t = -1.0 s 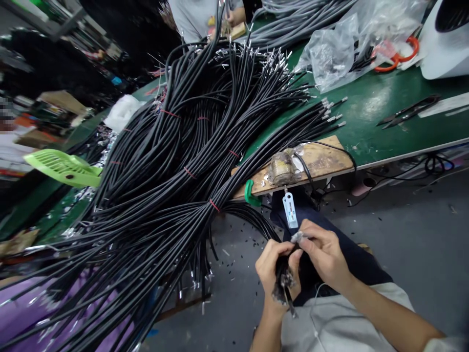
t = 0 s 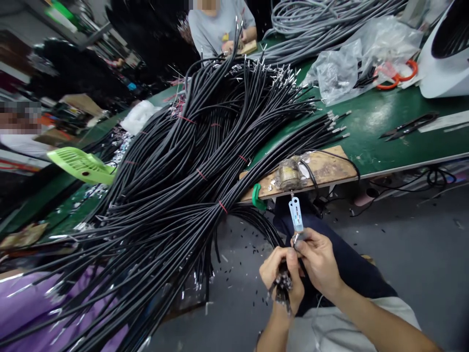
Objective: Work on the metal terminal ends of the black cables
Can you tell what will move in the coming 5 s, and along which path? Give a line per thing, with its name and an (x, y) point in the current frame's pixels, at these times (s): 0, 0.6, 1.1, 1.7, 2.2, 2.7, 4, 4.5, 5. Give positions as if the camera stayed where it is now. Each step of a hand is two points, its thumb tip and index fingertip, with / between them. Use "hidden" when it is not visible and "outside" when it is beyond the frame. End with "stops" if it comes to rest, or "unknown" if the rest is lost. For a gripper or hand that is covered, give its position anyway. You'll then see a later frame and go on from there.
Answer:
bunch of black cables with frayed metal ends: (283, 279) (279, 270) (279, 255) (280, 263) (285, 271) (288, 279) (275, 255) (279, 268) (271, 261)
left hand: (291, 252)/(299, 268) (306, 255)/(302, 259) (300, 239)/(301, 244) (303, 248)/(304, 249) (314, 265)/(305, 262) (309, 267)/(311, 251) (297, 237)/(297, 237) (304, 253)/(303, 250) unknown
right hand: (294, 241)/(296, 247) (300, 225)/(305, 231) (298, 201)/(286, 214) (315, 212)/(305, 218) (306, 263)/(323, 267) (299, 235)/(313, 248) (296, 200)/(286, 213) (296, 226)/(295, 225) (243, 230)/(247, 240)

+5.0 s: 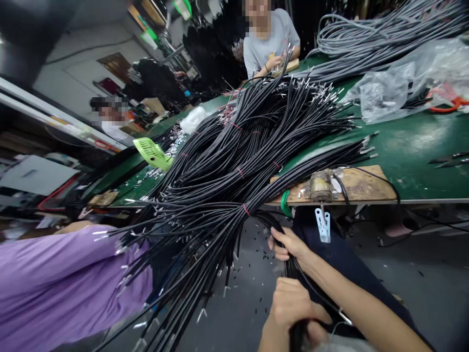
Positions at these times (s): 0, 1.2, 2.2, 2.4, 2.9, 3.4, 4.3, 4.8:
bunch of black cables with frayed metal ends: (291, 267) (261, 269) (283, 241) (279, 247) (276, 246) (300, 284) (309, 285) (306, 284)
black cable bundle tied with red band: (246, 209) (261, 188) (251, 169) (250, 174) (244, 183) stops
right hand: (269, 230)/(270, 242) (246, 207)/(236, 196) (241, 186)/(243, 166) (241, 191)/(240, 172) (318, 263)/(311, 260) (326, 264)/(323, 265) (331, 239)/(337, 260) (326, 257)/(325, 266)

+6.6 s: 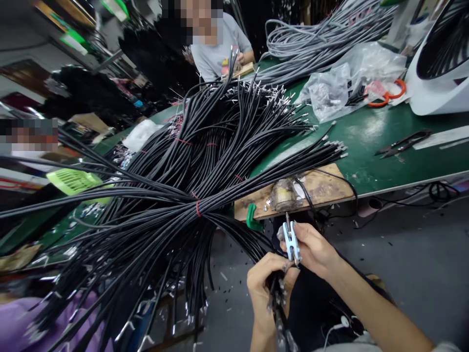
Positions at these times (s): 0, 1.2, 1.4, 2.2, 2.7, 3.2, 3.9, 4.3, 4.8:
bunch of black cables with frayed metal ends: (275, 285) (277, 313) (286, 313) (285, 305) (279, 310) (278, 306) (281, 307) (281, 302) (276, 296)
left hand: (296, 266)/(295, 271) (298, 293)/(299, 292) (307, 297)/(307, 300) (297, 281)/(298, 279) (292, 281)/(296, 296) (289, 278)/(293, 289) (290, 275)/(295, 282) (290, 272)/(295, 281) (299, 283)/(295, 290)
right hand: (292, 223)/(281, 239) (302, 283)/(305, 290) (298, 269)/(313, 291) (304, 271)/(300, 270) (301, 282)/(317, 275) (307, 265)/(316, 255) (301, 266)/(297, 272) (302, 265)/(293, 268) (294, 267)/(309, 283)

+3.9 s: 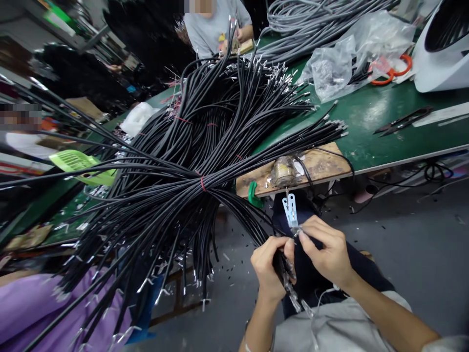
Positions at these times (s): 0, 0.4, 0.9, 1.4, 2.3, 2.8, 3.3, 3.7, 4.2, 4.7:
bunch of black cables with frayed metal ends: (281, 266) (281, 262) (276, 257) (273, 246) (292, 254) (252, 227) (289, 256) (278, 266) (279, 266) (277, 262)
left hand: (289, 241)/(293, 247) (289, 239)/(294, 247) (297, 246)/(294, 252) (294, 236)/(291, 240) (306, 257)/(305, 249) (314, 252)/(313, 240) (301, 244)/(299, 239) (291, 246)/(296, 251) (301, 254)/(295, 258) (297, 244)/(293, 250)
right hand: (299, 234)/(295, 238) (300, 232)/(292, 235) (293, 233)/(306, 248) (290, 194)/(282, 210) (311, 253)/(302, 255) unknown

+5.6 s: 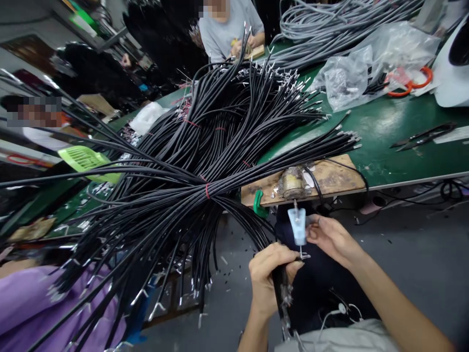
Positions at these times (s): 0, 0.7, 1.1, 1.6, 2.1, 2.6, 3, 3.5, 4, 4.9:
bunch of black cables with frayed metal ends: (279, 278) (273, 285) (283, 293) (291, 277) (294, 285) (295, 294) (292, 293) (289, 288) (288, 284) (293, 283)
left hand: (302, 260)/(303, 261) (298, 276)/(295, 271) (299, 270)/(306, 272) (303, 253)/(310, 259) (314, 278)/(316, 273) (305, 271)/(309, 273) (306, 271)/(309, 273) (302, 265)/(306, 271) (299, 259)/(303, 263) (302, 259)/(306, 262)
right hand: (316, 220)/(305, 227) (302, 272)/(299, 281) (305, 225)/(297, 241) (306, 208)/(292, 227) (320, 297)/(314, 286) (317, 266)/(319, 283) (310, 260)/(310, 269) (309, 259)/(307, 256) (314, 257)/(314, 255) (313, 247)/(313, 257)

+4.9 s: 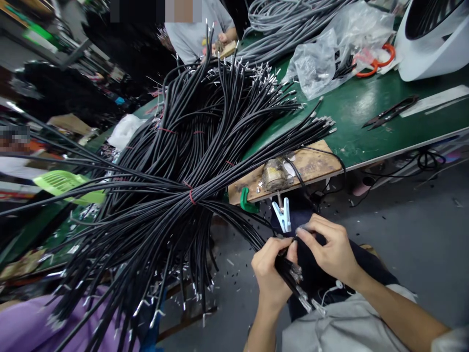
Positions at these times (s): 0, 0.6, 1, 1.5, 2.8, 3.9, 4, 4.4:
bunch of black cables with frayed metal ends: (284, 268) (280, 271) (273, 267) (269, 255) (271, 269) stops
left hand: (292, 245)/(295, 247) (291, 247)/(295, 256) (295, 252)/(293, 256) (287, 239)/(285, 242) (283, 248)/(287, 245) (286, 250)/(287, 257) (288, 251)/(293, 252) (294, 248)/(290, 256)
right hand: (299, 231)/(300, 241) (294, 242)/(298, 255) (289, 233)/(301, 245) (281, 198)/(274, 214) (292, 239)/(288, 247) (289, 237)/(291, 243) (290, 239)/(291, 243) (287, 215)/(290, 223)

